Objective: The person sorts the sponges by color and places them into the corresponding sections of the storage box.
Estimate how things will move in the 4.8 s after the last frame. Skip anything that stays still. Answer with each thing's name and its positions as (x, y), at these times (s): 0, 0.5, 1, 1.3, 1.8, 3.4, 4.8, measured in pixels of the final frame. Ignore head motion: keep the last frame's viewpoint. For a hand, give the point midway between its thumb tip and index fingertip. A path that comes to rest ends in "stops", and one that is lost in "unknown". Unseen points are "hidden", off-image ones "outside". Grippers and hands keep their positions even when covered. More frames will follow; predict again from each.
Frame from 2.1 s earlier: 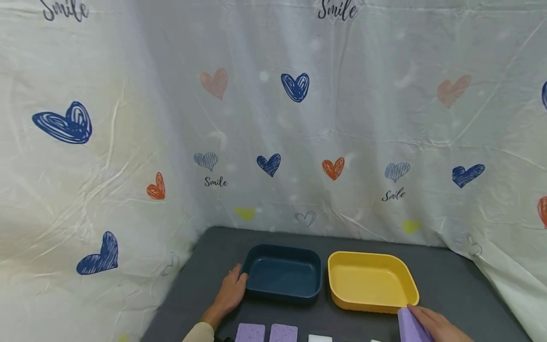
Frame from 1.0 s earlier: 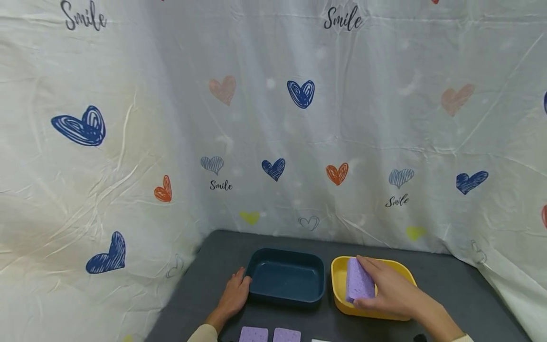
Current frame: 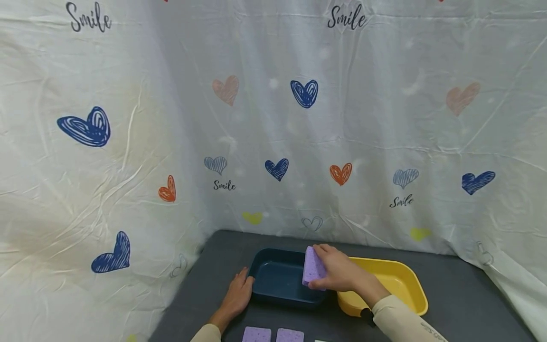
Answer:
purple sponge: (314, 267) (306, 275) (303, 278) (302, 281) (302, 280) (303, 290) (303, 290)
right hand: (294, 261) (286, 271) (285, 276) (285, 278) (284, 276) (270, 305) unknown

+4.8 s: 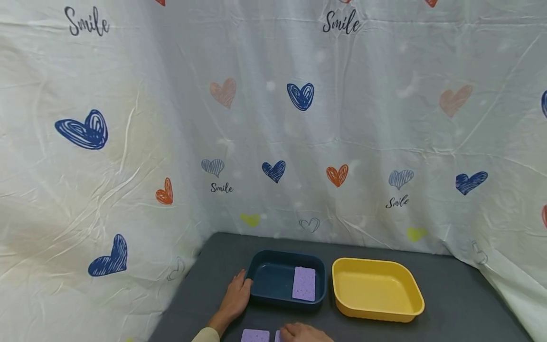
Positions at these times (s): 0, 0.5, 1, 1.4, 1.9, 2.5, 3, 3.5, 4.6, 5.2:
purple sponge: hidden hidden (280, 333) (284, 326) (286, 309) (286, 284) (280, 272) (278, 270) (275, 279) (276, 280)

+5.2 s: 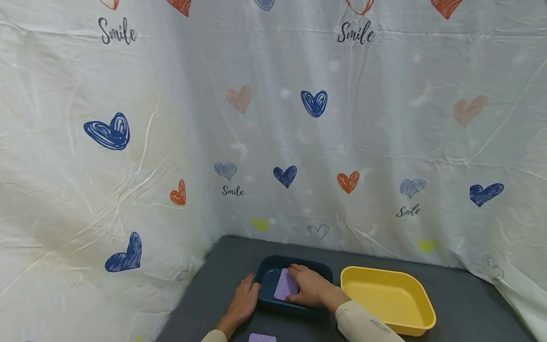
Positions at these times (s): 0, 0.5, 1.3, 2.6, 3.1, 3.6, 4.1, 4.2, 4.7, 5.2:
purple sponge: (262, 338) (262, 338) (262, 338) (262, 338) (258, 338) (254, 337) (261, 330) (265, 327) (281, 305) (296, 283)
right hand: (269, 279) (267, 277) (251, 296) (242, 338) unknown

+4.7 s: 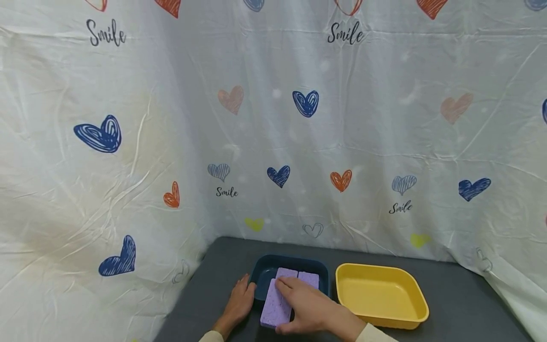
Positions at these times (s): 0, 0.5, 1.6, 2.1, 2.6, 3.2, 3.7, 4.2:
purple sponge: (276, 305) (291, 282) (294, 283) stops
left hand: (237, 274) (236, 275) (236, 275) (237, 274) (238, 272) (234, 263) (241, 258) (264, 268)
right hand: (258, 300) (273, 279) (276, 280) (276, 281) (289, 271) (319, 258) (340, 258) (363, 261)

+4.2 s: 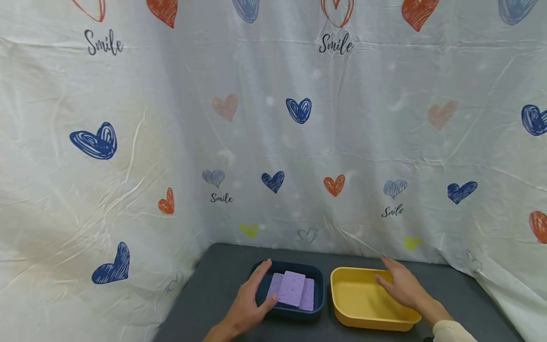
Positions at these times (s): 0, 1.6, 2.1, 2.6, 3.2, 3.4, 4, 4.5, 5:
white sponge: hidden hidden hidden hidden (342, 317) (347, 307) (355, 293) (357, 295) (357, 298)
right hand: (358, 264) (385, 276) stops

